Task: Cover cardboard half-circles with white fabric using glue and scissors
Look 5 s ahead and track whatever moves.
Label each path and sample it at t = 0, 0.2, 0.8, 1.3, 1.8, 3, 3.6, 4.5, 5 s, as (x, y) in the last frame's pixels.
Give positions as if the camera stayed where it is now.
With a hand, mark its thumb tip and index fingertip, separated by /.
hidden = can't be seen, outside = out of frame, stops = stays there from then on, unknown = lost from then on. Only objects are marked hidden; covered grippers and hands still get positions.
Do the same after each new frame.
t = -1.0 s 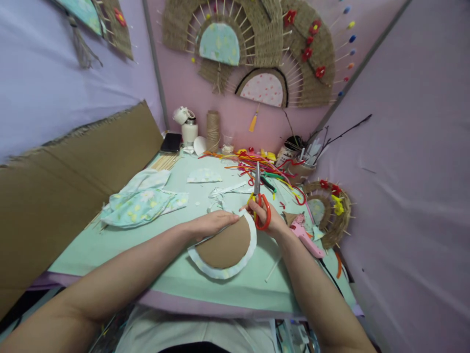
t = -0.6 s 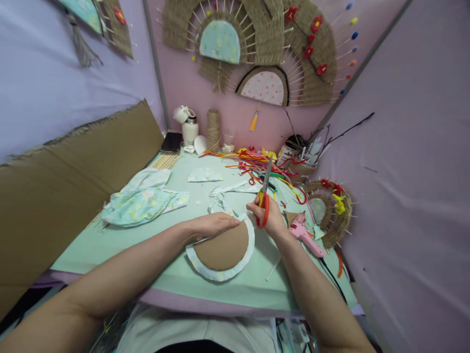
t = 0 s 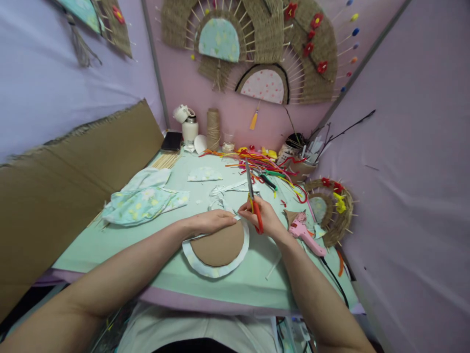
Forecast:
cardboard half-circle with white fabric: (217, 246) (216, 246) (216, 246) (216, 245) (217, 244) (220, 187) (224, 192) (234, 191) (208, 162)
red and yellow handled scissors: (253, 200) (250, 201) (244, 205) (269, 195) (244, 206) (272, 195) (265, 196) (266, 194) (250, 205)
left hand: (238, 220)/(233, 231) (237, 219)/(235, 227) (237, 219)/(238, 226) (237, 219)/(235, 228) (239, 214)/(237, 224) (222, 194)/(226, 183) (224, 201)/(230, 191) (229, 200)/(235, 190) (203, 173)/(202, 162)
right hand: (241, 211)/(247, 212) (243, 214)/(245, 212) (242, 215)/(242, 212) (260, 195)/(265, 197) (238, 219)/(238, 212) (255, 195)/(264, 197) (248, 200)/(256, 201) (249, 198)/(256, 199) (243, 207)/(241, 212)

